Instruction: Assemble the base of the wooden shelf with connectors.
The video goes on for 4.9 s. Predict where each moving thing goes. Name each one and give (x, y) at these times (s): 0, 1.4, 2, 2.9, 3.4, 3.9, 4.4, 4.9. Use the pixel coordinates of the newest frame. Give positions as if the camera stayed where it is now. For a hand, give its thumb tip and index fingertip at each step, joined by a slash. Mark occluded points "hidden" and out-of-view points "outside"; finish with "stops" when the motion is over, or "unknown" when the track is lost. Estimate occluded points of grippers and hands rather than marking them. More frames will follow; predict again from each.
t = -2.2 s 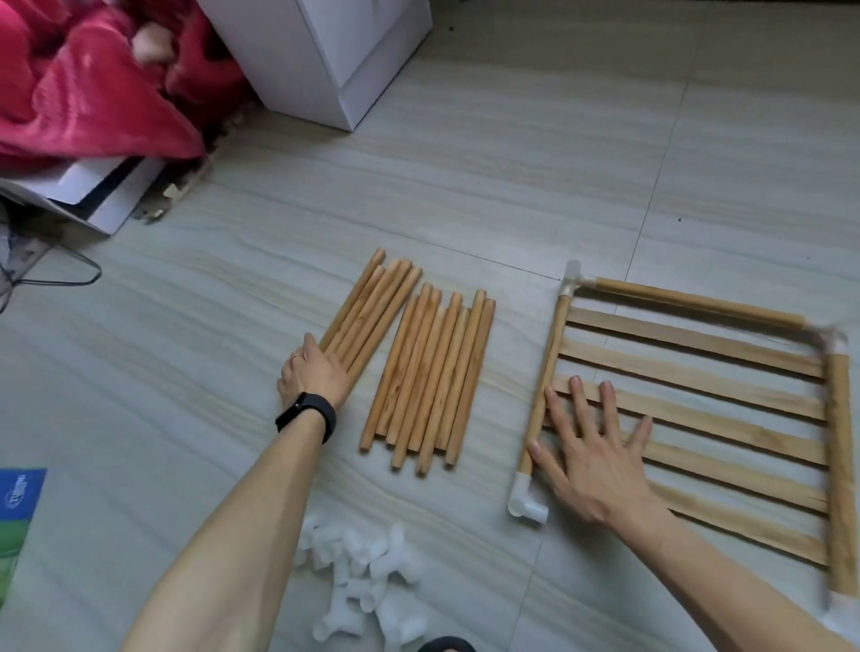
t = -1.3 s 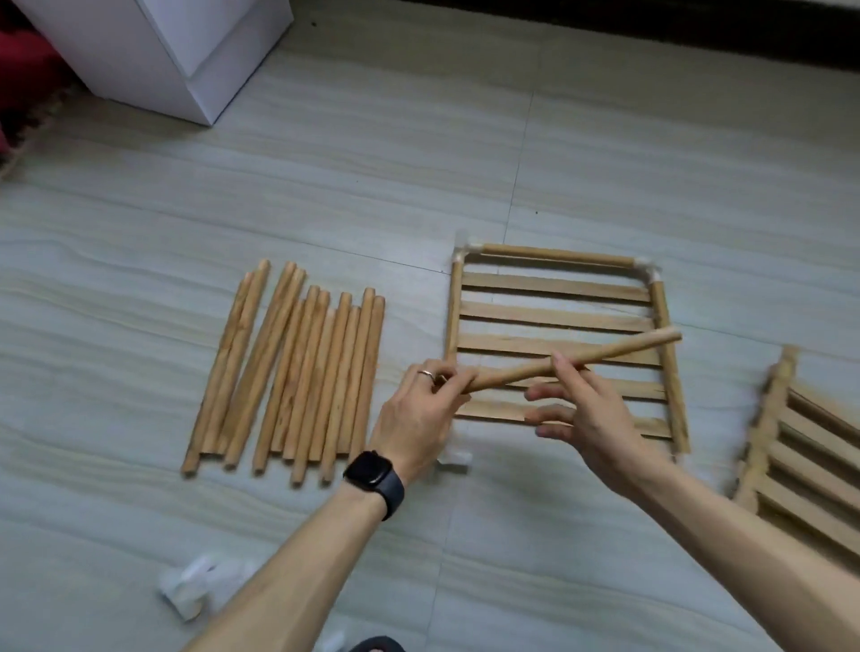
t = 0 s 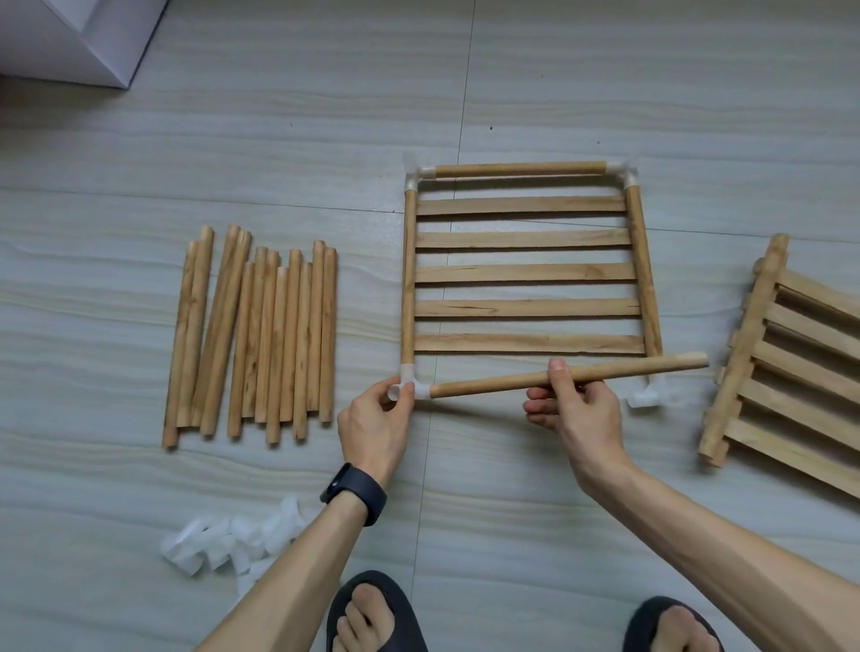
slatted wooden shelf panel: (527, 276) (533, 267) (539, 230) (543, 212) (537, 217) (534, 215) (528, 227) (541, 225)
long wooden dowel: (567, 375) (516, 386) (534, 341) (532, 328) (519, 336) (517, 336) (508, 354) (525, 352)
white plastic corner connector: (650, 394) (643, 386) (661, 325) (675, 315) (646, 334) (650, 338) (646, 354) (678, 342)
left hand: (403, 377)/(393, 376) (497, 391)/(476, 382) (510, 351)/(493, 345) (514, 335)/(496, 333) (510, 345)/(492, 337) (514, 289)/(508, 268) (511, 295)/(508, 287) (521, 295)/(520, 283)
right hand: (554, 359)/(539, 382) (646, 378)/(644, 365) (655, 319)/(643, 327) (705, 287)/(678, 299) (655, 318)/(640, 326) (646, 320)/(628, 320) (641, 330)/(614, 334) (664, 313)/(643, 312)

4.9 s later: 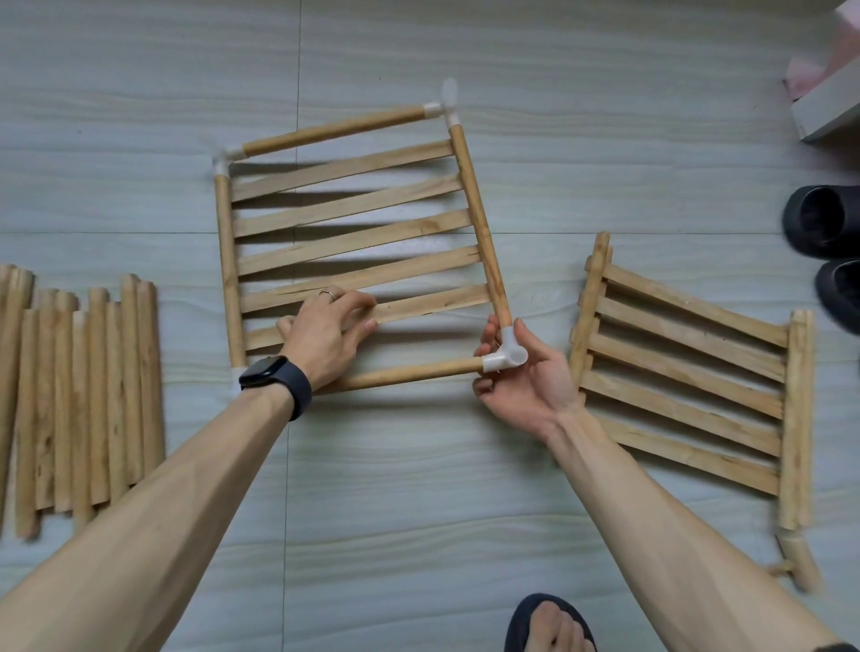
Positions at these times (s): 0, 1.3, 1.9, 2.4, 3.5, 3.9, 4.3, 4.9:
slatted wooden shelf panel: (356, 247) (368, 268) (353, 290) (357, 294) (344, 303) (346, 306) (352, 393) (365, 391)
long wooden dowel: (379, 376) (383, 404) (361, 420) (369, 420) (360, 424) (365, 425) (366, 533) (360, 526)
white plastic corner connector: (508, 355) (514, 386) (468, 412) hidden hidden hidden (487, 514) (490, 503)
left hand: (372, 314)/(372, 301) (397, 332)/(409, 320) (359, 420)/(337, 344) (263, 439)/(263, 359) (241, 412)/(241, 378) (276, 440)/(259, 377) (306, 385)/(295, 370) (290, 320)/(258, 256)
right hand: (505, 321)/(485, 322) (514, 328)/(499, 339) (444, 366)/(477, 316) (490, 401)/(466, 350) (476, 386)/(470, 371) (472, 389)/(459, 356) (413, 450)/(431, 400) (418, 305)/(445, 257)

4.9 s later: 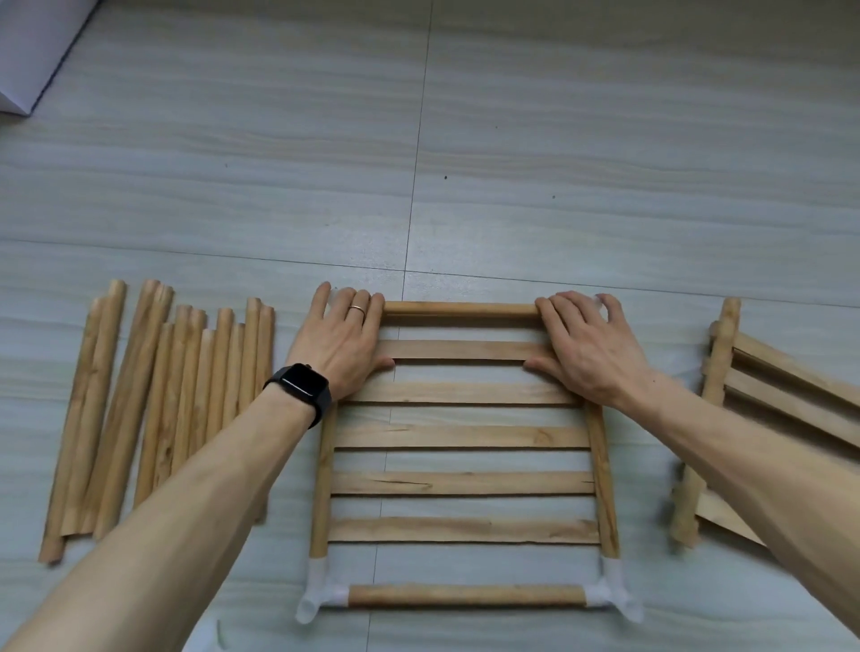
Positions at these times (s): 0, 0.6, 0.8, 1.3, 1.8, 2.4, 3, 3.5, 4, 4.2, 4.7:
slatted wooden shelf panel: (462, 438) (470, 445) (480, 479) (480, 495) stops
long wooden dowel: (466, 594) (475, 607) (490, 648) outside stops
short wooden dowel: (263, 390) (263, 390) (263, 390) (263, 390) (292, 388) (396, 397) (407, 288) (362, 300) (316, 281) (303, 285) (283, 323)
white plastic corner connector: (614, 594) (612, 606) (629, 648) outside stops
left hand: (394, 356)/(371, 292) (419, 447)/(390, 380) (431, 485)/(399, 415) (383, 443)/(361, 412) (280, 426)/(269, 430) (386, 419)/(393, 420) (388, 438)/(355, 389) (389, 437)/(353, 389) stops
right hand: (526, 356)/(553, 308) (496, 440)/(508, 375) (506, 495)/(522, 426) (455, 453)/(472, 399) (405, 482)/(403, 413) (381, 342)/(389, 350) (387, 277)/(388, 281) (331, 309)/(339, 299) (279, 292)/(308, 284) (266, 298)/(302, 291) (200, 237)/(242, 292)

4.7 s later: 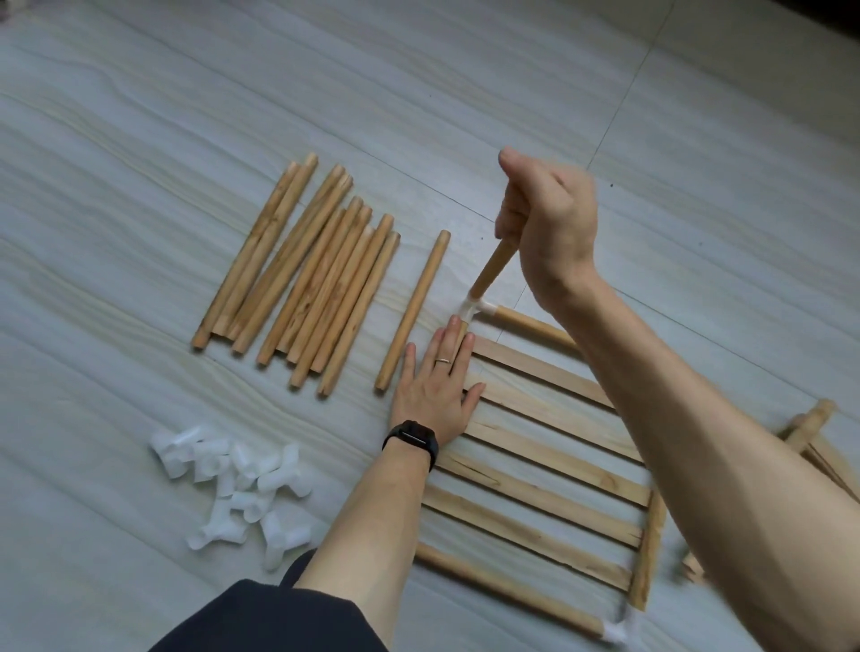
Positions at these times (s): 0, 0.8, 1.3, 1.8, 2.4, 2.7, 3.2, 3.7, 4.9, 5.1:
short wooden dowel: (413, 311) (413, 311) (424, 330) (569, 475) outside outside outside (846, 382) (808, 262) (808, 262)
short wooden dowel: (359, 315) (359, 315) (359, 315) (359, 315) (359, 315) (359, 315) (359, 315) (359, 315) (359, 315) (394, 319)
left hand: (477, 379)/(462, 329) (473, 373)/(468, 325) (407, 350)/(401, 342) (517, 459)/(515, 453) (601, 465)/(598, 386) (603, 466)/(598, 385) (605, 466)/(597, 385) (603, 463)/(595, 385) (369, 340)/(342, 331) (392, 329)/(386, 344)
right hand: (502, 155)/(523, 208) (513, 245)/(539, 241) (497, 455)/(532, 397) (533, 442)/(532, 391) (823, 412)/(769, 419) (828, 397)/(775, 402) (793, 374)/(751, 399) (754, 363)/(727, 389) (503, 402)/(512, 355) (505, 397)/(517, 349)

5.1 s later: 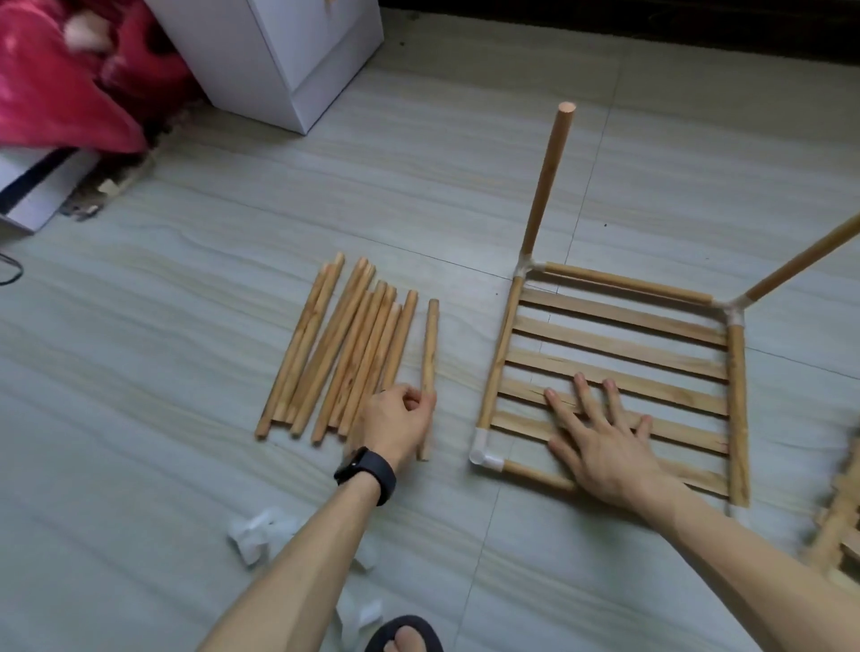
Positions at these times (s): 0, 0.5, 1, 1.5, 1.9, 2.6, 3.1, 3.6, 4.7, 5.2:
short wooden dowel: (429, 379) (523, 390) (569, 427) (553, 409) (512, 467) (488, 463) (499, 488) (489, 483) (508, 448) (508, 448)
short wooden dowel: (394, 356) (394, 356) (394, 356) (394, 356) (394, 356) (394, 356) (394, 356) (394, 356) (497, 273) (791, 407)
left hand: (428, 389)/(425, 404) (510, 408)/(515, 421) (479, 419)/(489, 378) (485, 421)/(502, 384) (484, 421)/(502, 386) (484, 428)/(501, 385) (490, 423)/(503, 391) (491, 423)/(509, 391) (478, 278)/(491, 307) (763, 410)/(741, 407)
right hand: (549, 437)/(549, 388) (544, 346)/(529, 369) (565, 413)/(558, 424) (543, 396)/(549, 407) (493, 472)/(490, 468) (467, 467)/(473, 465) (455, 486)/(514, 516) (453, 454)/(475, 496) (548, 405)/(565, 366) outside

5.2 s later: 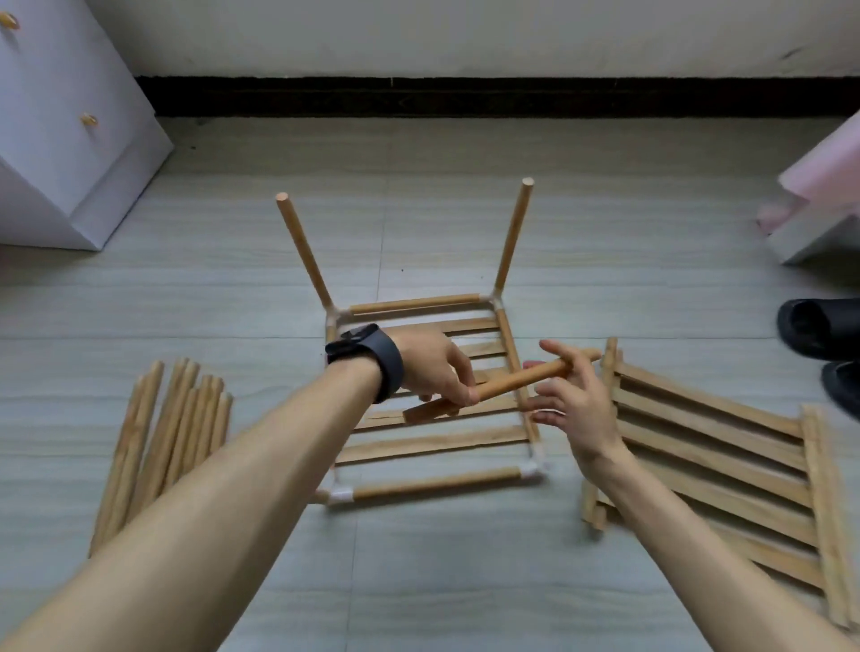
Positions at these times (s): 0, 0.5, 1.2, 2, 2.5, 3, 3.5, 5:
slatted wooden shelf panel: (423, 390) (423, 390) (423, 390) (423, 390) (426, 394) (426, 392) (408, 435) (408, 435)
long wooden dowel: (437, 484) (437, 484) (437, 484) (437, 484) (439, 498) (437, 498) (424, 538) (424, 538)
short wooden dowel: (306, 254) (306, 254) (306, 254) (306, 254) (299, 257) (299, 253) (273, 292) (273, 292)
short wooden dowel: (513, 238) (513, 238) (513, 238) (513, 238) (515, 237) (522, 236) (496, 273) (496, 273)
short wooden dowel: (317, 497) (317, 497) (317, 497) (317, 497) (286, 511) (285, 515) (252, 566) outside
short wooden dowel: (501, 386) (614, 436) (631, 449) (588, 448) (589, 481) (584, 494) (580, 545) hidden
white plastic corner connector: (535, 465) (535, 465) (535, 465) (535, 465) (542, 481) (538, 480) (525, 512) (525, 512)
left hand: (480, 396)/(472, 397) (500, 473)/(477, 426) (498, 471)/(476, 426) (473, 468)/(454, 440) (328, 438)/(319, 462) (315, 449)/(316, 460) (268, 493)/(272, 513) (85, 597)/(9, 489)
right hand: (541, 382)/(541, 343) (648, 415)/(650, 405) (656, 436)/(651, 430) (561, 451)/(549, 421) (550, 409)/(559, 427) (568, 442)/(566, 445) (565, 484)/(564, 488) (105, 494)/(122, 492)

